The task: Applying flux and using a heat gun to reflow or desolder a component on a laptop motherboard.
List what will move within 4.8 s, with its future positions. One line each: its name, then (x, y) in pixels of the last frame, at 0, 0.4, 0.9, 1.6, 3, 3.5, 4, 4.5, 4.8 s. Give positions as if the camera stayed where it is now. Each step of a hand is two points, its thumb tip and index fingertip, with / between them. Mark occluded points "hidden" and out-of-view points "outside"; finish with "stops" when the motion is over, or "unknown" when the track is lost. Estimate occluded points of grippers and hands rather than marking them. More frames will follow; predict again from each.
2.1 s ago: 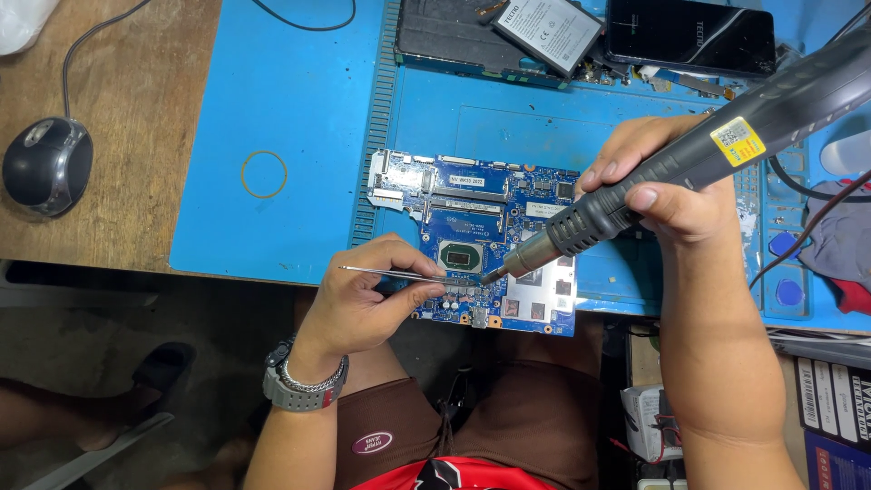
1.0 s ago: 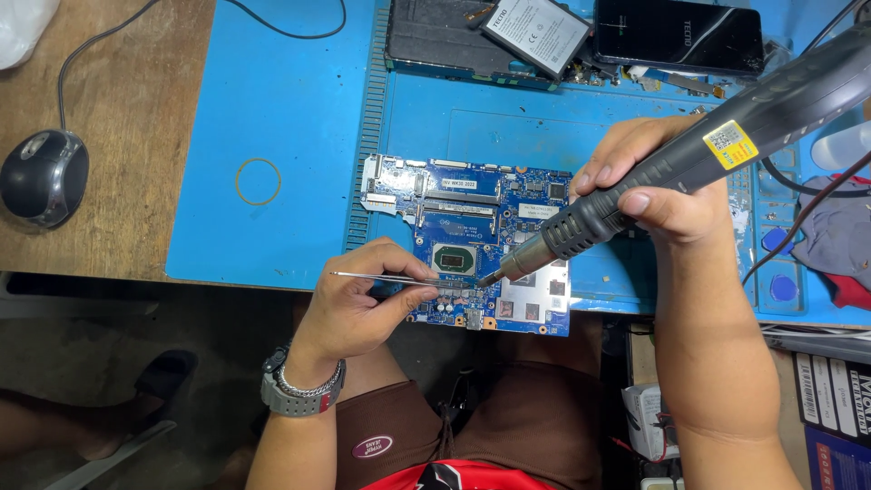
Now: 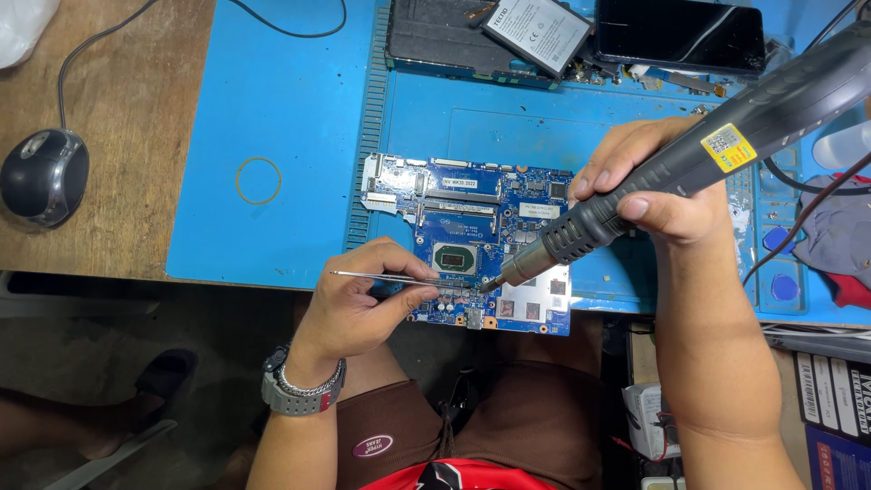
right hand: (621, 205)/(605, 185) (621, 198)/(602, 178) (619, 195)/(603, 176) (612, 197)/(593, 178) (614, 189)/(601, 170) (611, 195)/(596, 176) (615, 198)/(596, 178) stops

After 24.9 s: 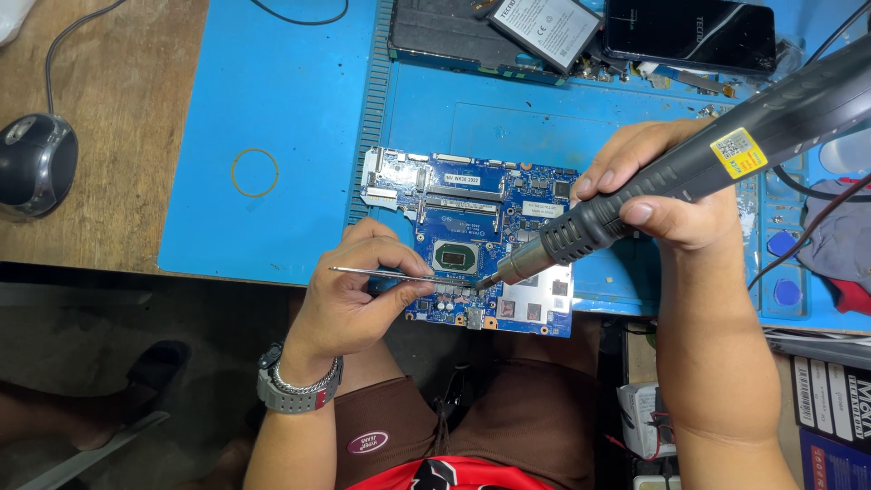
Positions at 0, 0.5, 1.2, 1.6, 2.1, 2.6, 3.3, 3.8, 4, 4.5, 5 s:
black hot air gun: (687, 174) (693, 173) (667, 135) (670, 143) (685, 159) (687, 162) (696, 162) (693, 166) (692, 170) stops
right hand: (623, 209)/(607, 183) (628, 205)/(612, 182) (606, 159)/(592, 153) (609, 172)/(594, 158) (622, 194)/(606, 176) (624, 198)/(607, 177) (633, 198)/(617, 176) (630, 199)/(614, 177) (629, 204)/(613, 182) stops

